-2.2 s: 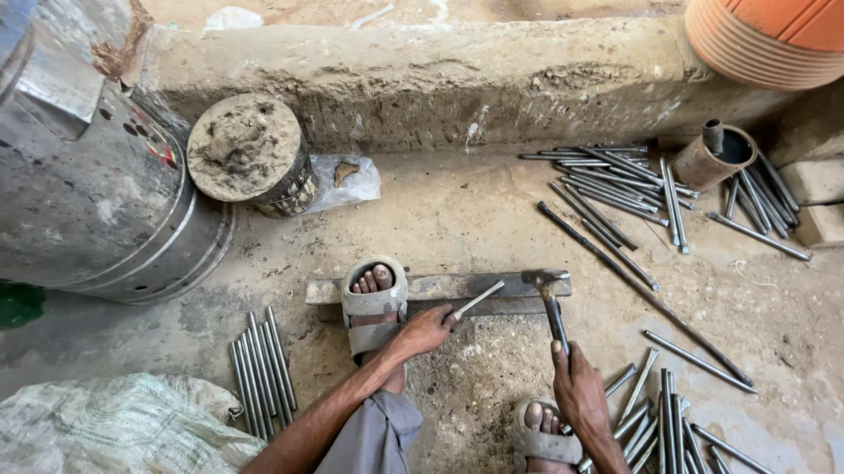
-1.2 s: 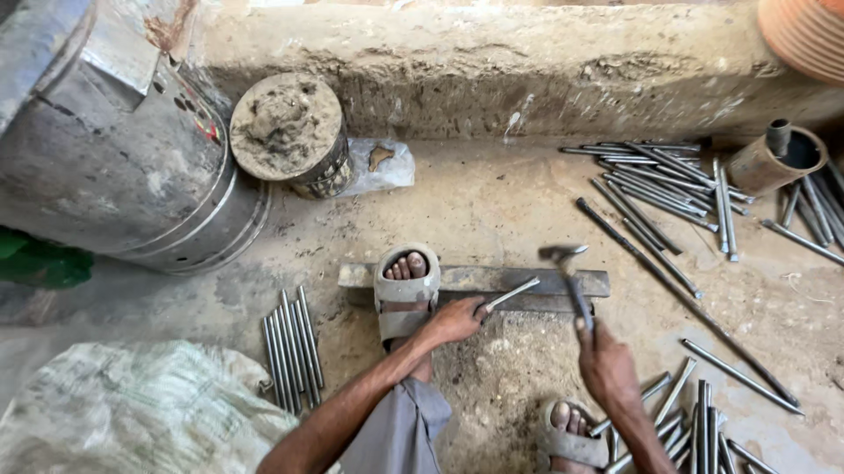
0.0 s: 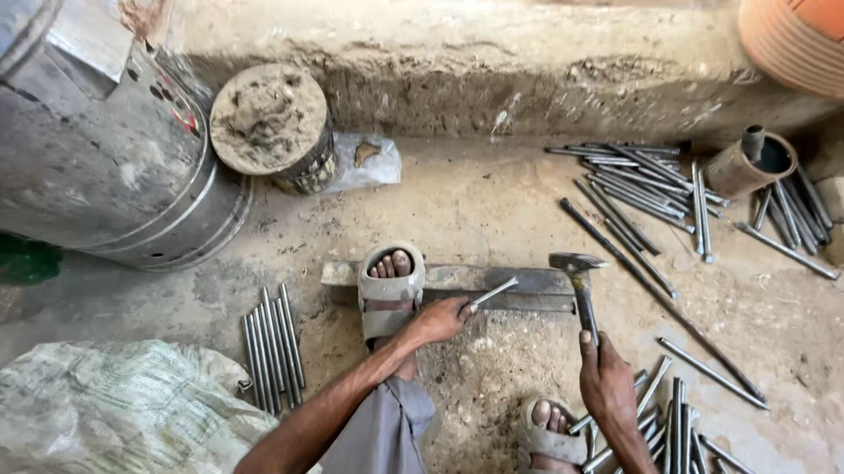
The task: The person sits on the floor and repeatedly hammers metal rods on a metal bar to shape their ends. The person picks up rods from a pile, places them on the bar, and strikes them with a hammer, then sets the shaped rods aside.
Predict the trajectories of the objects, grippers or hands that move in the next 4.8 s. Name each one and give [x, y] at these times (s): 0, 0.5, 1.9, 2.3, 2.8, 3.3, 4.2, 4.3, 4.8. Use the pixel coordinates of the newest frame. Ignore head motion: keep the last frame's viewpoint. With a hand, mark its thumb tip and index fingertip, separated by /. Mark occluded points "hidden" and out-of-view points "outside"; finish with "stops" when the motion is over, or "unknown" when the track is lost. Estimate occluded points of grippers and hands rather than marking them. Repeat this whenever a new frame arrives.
hammer: [584, 299] [563, 315] [587, 284] [551, 303] [547, 311] [541, 312] [537, 317] [540, 317] [622, 317]
short steel rod: [489, 295] [488, 296] [487, 294] [487, 299] [473, 294] [471, 291] [474, 298] stops
left hand: [472, 307]/[469, 302] [472, 309]/[467, 307] [474, 305]/[474, 303] [471, 307]/[466, 312] [455, 300]/[464, 307] [459, 301]/[455, 310] [460, 312]/[455, 306] [460, 313]/[454, 307] [463, 314]/[456, 315]
right hand: [589, 336]/[588, 346] [570, 348]/[572, 356] [598, 327]/[594, 331] [552, 327]/[557, 336] [549, 336]/[555, 340] [545, 338]/[546, 346] [544, 348]/[553, 346] [548, 346]/[554, 349] [601, 342]/[587, 341]

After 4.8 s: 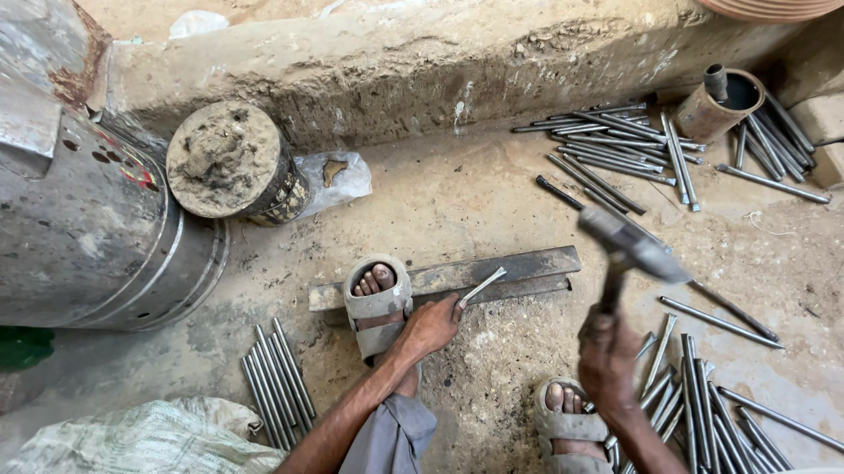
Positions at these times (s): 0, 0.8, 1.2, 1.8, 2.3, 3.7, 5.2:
hammer: [616, 280] [552, 274] [545, 294] [546, 290] [542, 292] [749, 413] hidden
short steel rod: [479, 288] [483, 283] [483, 284] [481, 286] [465, 297] [674, 384] [674, 384]
left hand: [462, 307]/[456, 309] [469, 302]/[469, 298] [471, 302]/[464, 304] [471, 297]/[462, 303] [453, 304]/[461, 312] [575, 368]/[562, 346] [311, 391]/[274, 375]
right hand: [599, 309]/[587, 310] [569, 302]/[579, 305] [560, 321]/[569, 331] [558, 313]/[568, 327] [547, 316]/[550, 334] [746, 451]/[718, 464] unknown

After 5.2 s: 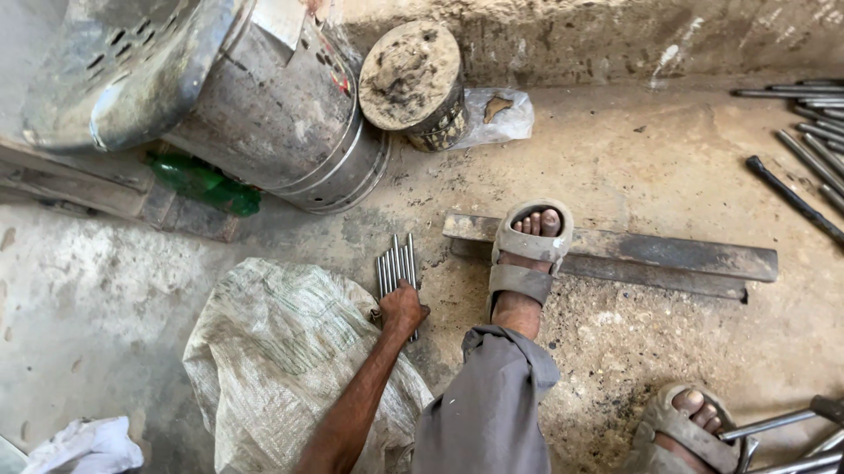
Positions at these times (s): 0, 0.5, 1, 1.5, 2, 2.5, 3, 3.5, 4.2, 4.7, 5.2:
hammer: hidden hidden outside [804, 375] [770, 330] [738, 327] [734, 307] [753, 278] outside [840, 281] [747, 305]
short steel rod: [397, 267] [394, 264] [415, 249] [641, 277] [637, 295] [616, 269] [623, 277] [630, 279] [628, 277] [627, 277] [622, 273]
left hand: [426, 309]/[400, 285] [425, 299]/[398, 275] [397, 280]/[394, 269] [590, 288]/[587, 285] [593, 309]/[591, 298] [578, 286]/[570, 272] [588, 289]/[581, 277] [589, 292]/[585, 283] [588, 290]/[584, 295] [590, 289]/[587, 285] [586, 288]/[581, 293]

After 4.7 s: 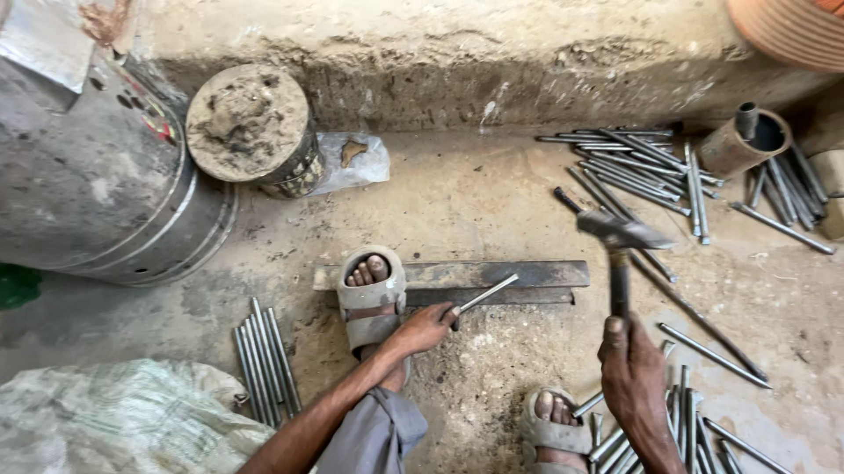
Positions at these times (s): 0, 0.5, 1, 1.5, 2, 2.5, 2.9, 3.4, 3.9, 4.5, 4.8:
hammer: [618, 276] [569, 303] [563, 309] [544, 307] [558, 311] [612, 314] [620, 274] [574, 301] [561, 311] [541, 311] [556, 294]
left hand: [457, 313]/[454, 308] [454, 312]/[449, 316] [458, 314]/[450, 305] [455, 314]/[451, 304] [456, 317]/[449, 306] [456, 316]/[453, 312] [456, 314]/[450, 303] [455, 313]/[448, 300] [457, 321]/[443, 292] [451, 314]/[449, 310] [455, 312]/[451, 315]
right hand: [619, 324]/[611, 332] [578, 337]/[583, 339] [569, 342]/[573, 350] [554, 339]/[559, 341] [566, 338]/[568, 330] [599, 344]/[593, 334] [619, 329]/[613, 335] [582, 337]/[584, 344] [563, 343]/[571, 344] [550, 343]/[556, 344] [566, 331]/[568, 330]

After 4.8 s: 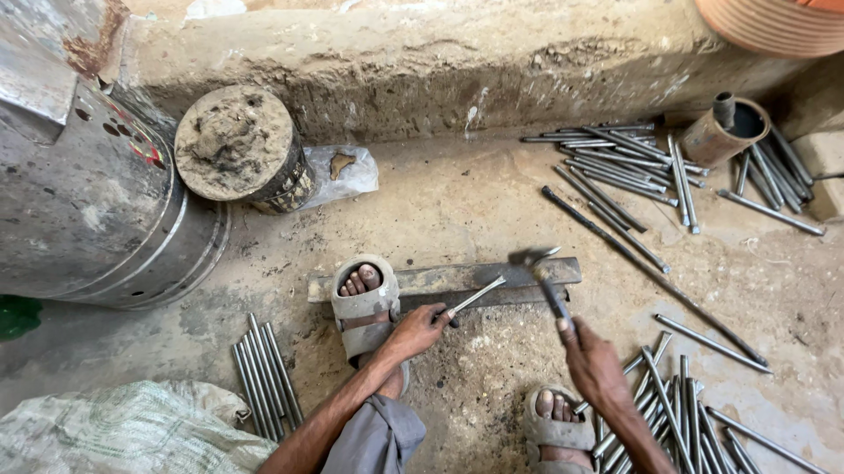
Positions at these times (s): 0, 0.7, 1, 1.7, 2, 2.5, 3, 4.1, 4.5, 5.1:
hammer: [550, 292] [580, 270] [577, 284] [578, 265] [533, 305] [555, 306] [546, 301] [628, 288] [565, 274] [544, 293]
left hand: [451, 316]/[449, 319] [449, 318]/[442, 308] [451, 317]/[446, 309] [453, 315]/[453, 321] [455, 316]/[447, 308] [456, 313]/[449, 307] [448, 314]/[440, 299] [449, 321]/[444, 314] [453, 319]/[451, 316] [451, 317]/[451, 318]
right hand: [562, 328]/[565, 328] [593, 317]/[588, 319] [580, 327]/[573, 330] [592, 318]/[589, 318] [552, 330]/[555, 332] [555, 326]/[562, 330] [551, 327]/[556, 335] [604, 327]/[585, 328] [582, 311]/[585, 315] [554, 333]/[560, 338]

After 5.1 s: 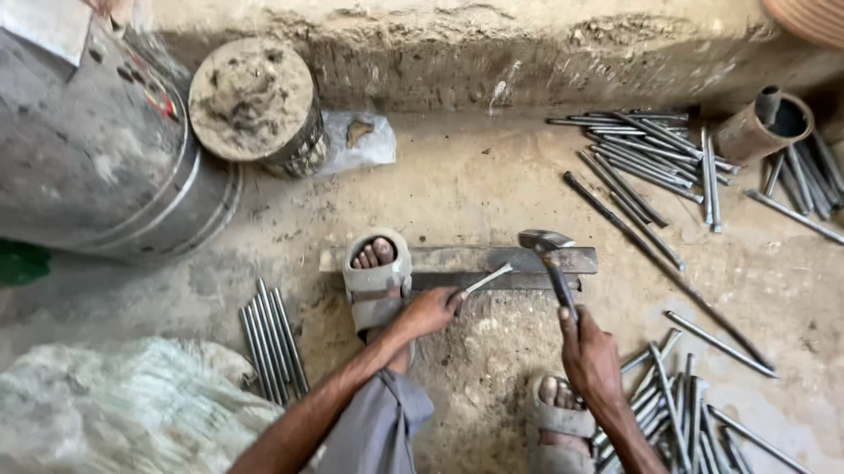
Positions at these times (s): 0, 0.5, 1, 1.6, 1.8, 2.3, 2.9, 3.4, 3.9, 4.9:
hammer: [558, 279] [553, 308] [552, 312] [556, 310] [556, 310] [540, 299] [548, 301] [564, 295] [550, 279] [552, 280]
short steel rod: [481, 283] [478, 286] [466, 296] [476, 279] [478, 283] [473, 287] [478, 285] [480, 276] [477, 274] [477, 270]
left hand: [460, 295]/[459, 296] [458, 299]/[465, 295] [462, 312]/[466, 298] [453, 298]/[451, 288] [458, 302]/[452, 277] [456, 301]/[451, 281] [458, 299]/[453, 280] [466, 296]/[453, 267] [459, 298]/[448, 280] [459, 298]/[448, 280]
right hand: [565, 319]/[569, 325] [554, 338]/[555, 342] [550, 339]/[553, 340] [555, 339]/[553, 343] [555, 339]/[559, 339] [547, 329]/[551, 337] [560, 336]/[563, 342] [570, 327]/[565, 337] [561, 315]/[560, 322] [564, 310]/[560, 313]

